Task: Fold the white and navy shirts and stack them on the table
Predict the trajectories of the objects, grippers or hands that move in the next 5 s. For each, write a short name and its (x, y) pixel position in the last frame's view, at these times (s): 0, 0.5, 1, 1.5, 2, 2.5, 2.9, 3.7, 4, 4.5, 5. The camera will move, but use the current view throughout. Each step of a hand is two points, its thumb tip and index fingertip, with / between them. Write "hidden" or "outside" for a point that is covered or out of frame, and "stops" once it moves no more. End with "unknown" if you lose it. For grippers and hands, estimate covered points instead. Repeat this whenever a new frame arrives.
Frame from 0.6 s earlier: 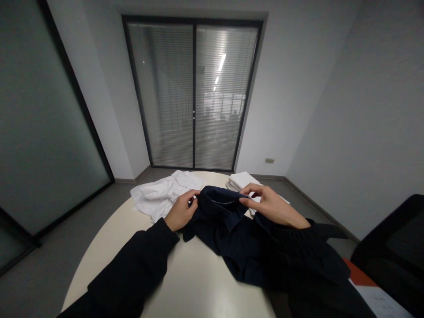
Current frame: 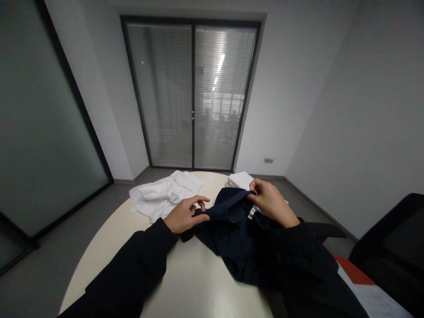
navy button-up shirt: (232, 231) (232, 231) (226, 230) (225, 226) (221, 223) (215, 225) (225, 238) (223, 232) (219, 234) (223, 226) (204, 247)
left hand: (208, 216)/(209, 202) (205, 211)/(210, 210) (197, 195)/(203, 194) (199, 228)/(206, 212) (184, 194)/(189, 191) unknown
right hand: (251, 196)/(252, 193) (248, 193)/(247, 190) (235, 200)/(229, 184) (240, 184)/(239, 185) (245, 179)/(242, 181) (242, 187)/(237, 173) (229, 192)/(220, 186) (236, 189)/(232, 173) (246, 194)/(246, 169) (291, 224)/(282, 155) (243, 200)/(236, 187)

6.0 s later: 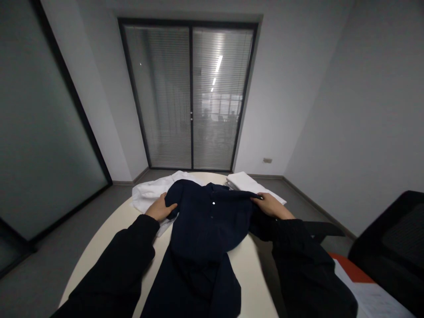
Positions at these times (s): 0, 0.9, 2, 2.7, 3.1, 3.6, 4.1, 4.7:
navy button-up shirt: (202, 246) (201, 245) (198, 243) (198, 241) (198, 238) (198, 238) (203, 245) (203, 242)
right hand: (251, 198)/(251, 200) (253, 200)/(243, 182) (252, 185)/(264, 175) (236, 225)/(230, 221) (230, 231)/(216, 217) (225, 233)/(223, 227) (231, 230)/(217, 223) (229, 219)/(231, 217)

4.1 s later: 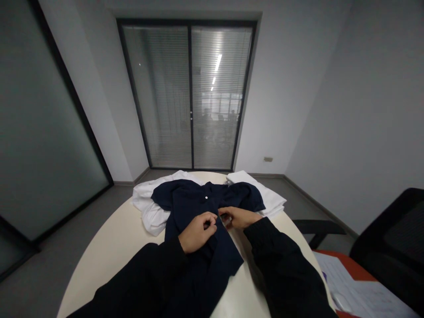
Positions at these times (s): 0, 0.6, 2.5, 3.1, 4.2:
navy button-up shirt: (202, 243) (201, 240) (206, 244) (206, 246) (206, 235)
left hand: (216, 227)/(212, 230) (206, 204)/(203, 211) (216, 278)/(218, 276) (176, 187)/(172, 179) (193, 189)/(192, 186)
right hand: (230, 229)/(216, 222) (227, 217)/(230, 215) (257, 279)/(252, 261) (253, 194)/(261, 199) (239, 197)/(230, 180)

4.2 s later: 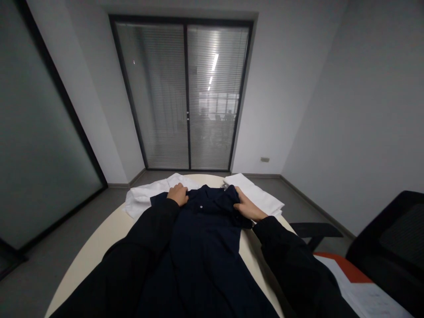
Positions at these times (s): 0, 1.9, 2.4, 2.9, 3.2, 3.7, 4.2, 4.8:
navy button-up shirt: (202, 247) (204, 244) (203, 248) (202, 253) stops
left hand: (189, 196)/(187, 193) (163, 185)/(163, 184) (148, 187)/(147, 186) (149, 197)/(139, 202) (139, 188)/(136, 185) (164, 222)/(161, 223) (153, 232)/(154, 224) (151, 263)/(151, 250)
right hand: (236, 206)/(227, 187) (256, 186)/(262, 179) (261, 197)/(268, 188) (264, 204)/(268, 207) (247, 248)/(252, 249) (262, 267)/(265, 265) (251, 247)/(260, 247) (253, 252)/(264, 248)

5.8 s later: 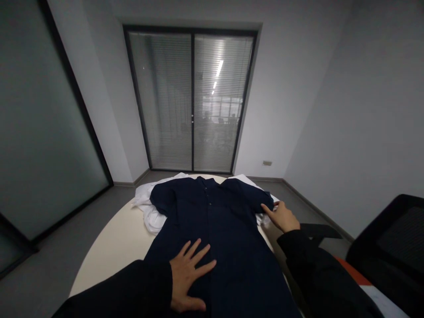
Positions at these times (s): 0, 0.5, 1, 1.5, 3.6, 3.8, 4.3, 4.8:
navy button-up shirt: (211, 243) (210, 241) (210, 240) (209, 239) (204, 244) (204, 243) (202, 244) (200, 236)
left hand: outside/(217, 264) outside/(230, 282) (227, 245)/(229, 230) (224, 239)/(226, 227) unknown
right hand: (263, 205)/(273, 208) (267, 201)/(274, 200) (258, 203)/(251, 197) (243, 201)/(242, 200) (227, 233)/(223, 218) (227, 232)/(221, 220) (220, 230)/(213, 211) (175, 206)/(178, 188)

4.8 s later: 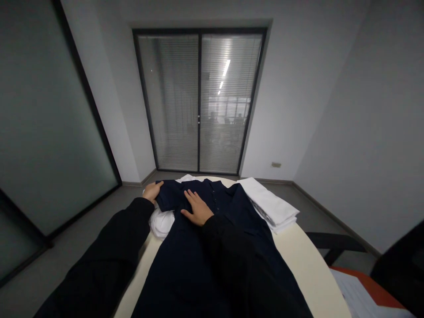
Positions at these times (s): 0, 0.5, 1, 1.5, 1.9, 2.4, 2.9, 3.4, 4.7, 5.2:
navy button-up shirt: (209, 246) (210, 245) (209, 248) (214, 253) (217, 255) (217, 256) (211, 254) stops
left hand: (164, 182)/(165, 183) (194, 187)/(192, 183) (193, 212)/(191, 204) (202, 225)/(202, 210) (220, 264)/(230, 241) (223, 259)/(228, 245) (231, 211)/(232, 208) (234, 221)/(229, 203) (228, 223)/(228, 207) (228, 212)/(226, 203)
right hand: (182, 212)/(185, 192) (185, 213)/(182, 203) (205, 210)/(203, 201) (249, 209)/(252, 209) (259, 224)/(265, 223) (254, 217)/(257, 214) (236, 232)/(230, 217) (257, 282)/(248, 263) (228, 283)/(239, 297) (242, 286)/(251, 284)

